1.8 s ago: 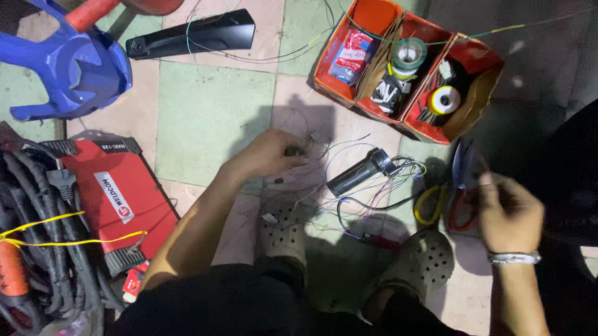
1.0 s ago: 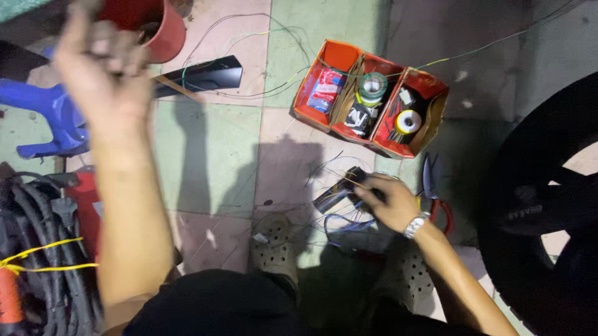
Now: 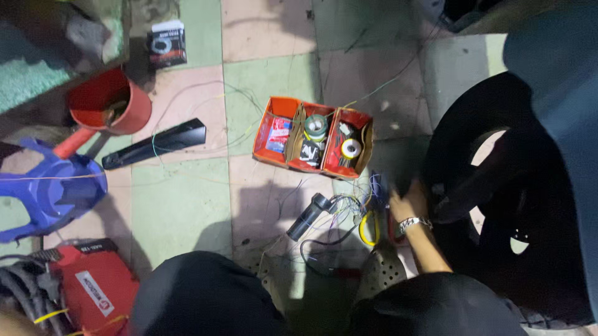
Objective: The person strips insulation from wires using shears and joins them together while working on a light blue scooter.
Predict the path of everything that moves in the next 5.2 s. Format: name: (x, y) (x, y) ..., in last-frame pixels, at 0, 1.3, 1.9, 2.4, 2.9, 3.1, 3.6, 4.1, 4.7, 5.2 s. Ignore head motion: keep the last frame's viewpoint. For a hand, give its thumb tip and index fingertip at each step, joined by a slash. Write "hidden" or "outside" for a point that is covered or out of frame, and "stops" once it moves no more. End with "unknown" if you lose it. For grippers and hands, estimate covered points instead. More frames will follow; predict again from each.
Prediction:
shears with yellow and red handles: (377, 217) (377, 217) (377, 217) (377, 217) (377, 217) (377, 217) (377, 217) (377, 217) (377, 217) (379, 161)
thin orange-yellow wire: (84, 176) (393, 172) (424, 145) outside hidden hidden hidden hidden hidden hidden
thin red wire: hidden (464, 94) (466, 86) (592, 155) hidden hidden hidden hidden hidden hidden
left hand: (61, 111)/(76, 109) (321, 142)/(335, 130) (359, 259)/(379, 237) unknown
right hand: (392, 182)/(400, 180) (453, 122)/(437, 128) (442, 159)/(419, 150) (554, 230)/(534, 231) unknown

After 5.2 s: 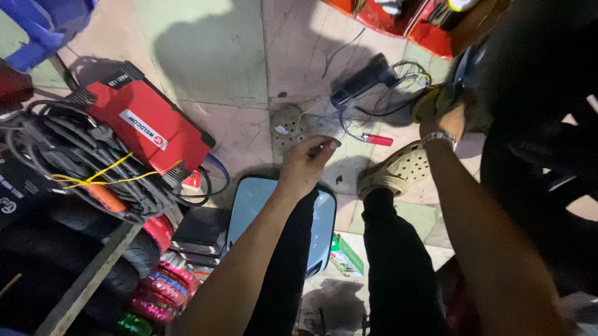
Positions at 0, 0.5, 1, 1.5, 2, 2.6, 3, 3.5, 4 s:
shears with yellow and red handles: (448, 91) (425, 166) (379, 222) (389, 181) (384, 175) (378, 175) (375, 179) (370, 214) outside
thin orange-yellow wire: hidden hidden (331, 157) (341, 156) (335, 151) (319, 135) (319, 135) (314, 203) (318, 253)
left hand: (336, 147)/(336, 144) (334, 147)/(331, 142) (332, 155)/(330, 150) (332, 160)/(332, 155) (328, 166)/(333, 158) (321, 163)/(325, 155) (316, 161)/(317, 152) (322, 225)/(322, 221) outside
right hand: (432, 103)/(457, 99) (408, 183)/(421, 163) (377, 227)/(369, 215) (388, 176)/(392, 198) (377, 169)/(390, 189) (373, 186)/(390, 191) (372, 193)/(372, 190) (337, 224)/(343, 211) outside/(444, 303)

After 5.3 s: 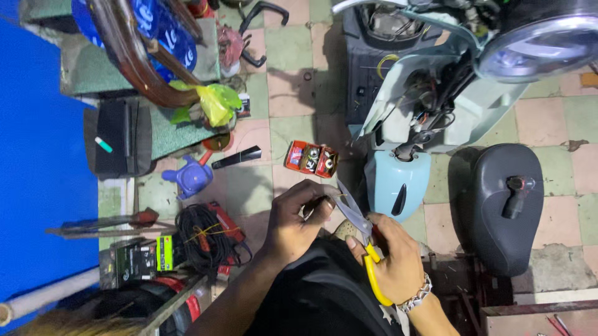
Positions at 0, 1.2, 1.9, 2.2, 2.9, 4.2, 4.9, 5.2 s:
shears with yellow and red handles: (363, 235) (362, 230) (354, 237) (344, 232) (398, 216) (373, 206) (345, 183) (343, 178)
thin orange-yellow wire: (336, 196) (330, 190) (323, 220) (310, 229) (356, 161) hidden hidden hidden
left hand: (331, 200)/(335, 192) (329, 204)/(323, 206) (321, 203)/(323, 208) (314, 194)/(310, 201) (357, 164)/(357, 165) (322, 173)/(324, 175) (328, 140)/(328, 141) (324, 131)/(326, 132)
right hand: (350, 237)/(365, 218) (354, 234)/(371, 214) (334, 238)/(344, 227) (345, 242)/(325, 242) (388, 232)/(405, 208) (362, 202)/(372, 206) (339, 182)/(338, 185) (337, 179)/(340, 177)

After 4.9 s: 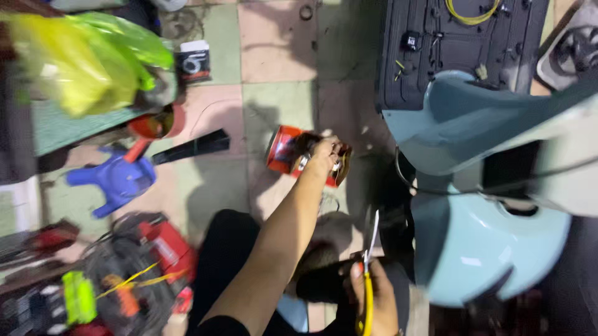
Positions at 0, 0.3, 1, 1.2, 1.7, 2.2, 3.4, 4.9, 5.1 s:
shears with yellow and red handles: (367, 266) (361, 240) (393, 288) (380, 295) (356, 293) (359, 295) (354, 290) (358, 299) (356, 296)
thin orange-yellow wire: hidden hidden (350, 247) (344, 265) (336, 262) (333, 260) (332, 257) (338, 238) (337, 239)
thin red wire: hidden hidden (373, 212) (369, 234) (373, 234) (378, 229) (379, 230) (378, 223) (378, 224)
left hand: (340, 132)/(339, 134) (336, 115)/(339, 117) (347, 249)/(350, 243) (347, 274)/(353, 266) (353, 262)/(357, 256) (353, 260)/(360, 253) (352, 258)/(353, 256) (345, 246)/(352, 243) (345, 247)/(351, 244)
right hand: (353, 267)/(349, 263) (350, 242)/(354, 231) (373, 264)/(388, 264) (366, 273)/(382, 269) (342, 281)/(362, 278) (346, 283)/(365, 281) (342, 279)/(355, 278) (346, 288)/(363, 289) (347, 287)/(362, 287)

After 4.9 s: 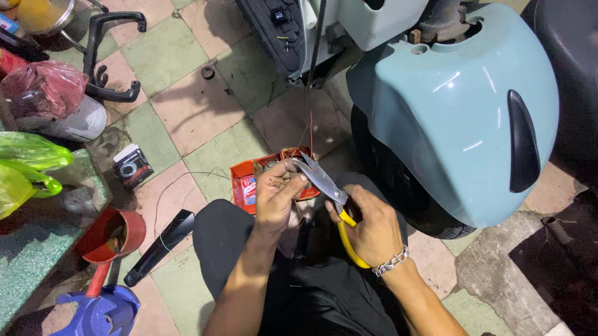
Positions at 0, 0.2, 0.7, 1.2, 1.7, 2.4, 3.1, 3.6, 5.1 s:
shears with yellow and red handles: (339, 202) (339, 202) (341, 202) (346, 205) (374, 239) (387, 237) stops
thin orange-yellow wire: (293, 173) (293, 173) (295, 173) (301, 189) (301, 177) (296, 185) (314, 198) (313, 194) (303, 204)
thin red wire: (312, 133) (312, 134) (313, 134) (312, 134) (315, 140) (300, 138) (316, 141) (322, 143) hidden
left hand: (306, 175)/(309, 168) (305, 175)/(308, 169) (306, 174)/(309, 169) (336, 183)/(303, 190) (298, 188)/(312, 178) (296, 188)/(292, 180) (306, 206)/(309, 206) (272, 59)/(264, 55) (295, 179)/(297, 166)
right hand: (328, 205)/(343, 194) (330, 205)/(343, 194) (331, 205)/(343, 194) (330, 207)/(339, 200) (369, 259)/(387, 225) (302, 184)/(299, 180) (317, 182)/(317, 181) (329, 183)/(325, 178) (318, 191)/(320, 188)

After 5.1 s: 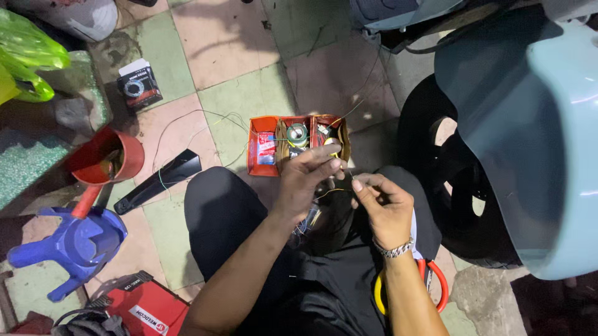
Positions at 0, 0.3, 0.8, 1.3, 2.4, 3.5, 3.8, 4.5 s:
thin orange-yellow wire: (332, 191) (338, 189) (340, 185) (341, 186) (340, 178) (342, 176) (342, 171) (340, 171)
left hand: (337, 163)/(339, 146) (340, 166)/(347, 158) (342, 177)/(341, 175) (340, 183)/(342, 177) (335, 163)/(340, 152) (338, 167)/(342, 152) (341, 171)/(345, 157) (341, 177)/(345, 161)
right hand: (356, 183)/(357, 180) (356, 183)/(355, 179) (341, 187)/(340, 187) (341, 190)/(338, 188) (341, 185)/(341, 185) (343, 184)/(343, 185) (342, 184)/(342, 184) (342, 188)/(351, 164)

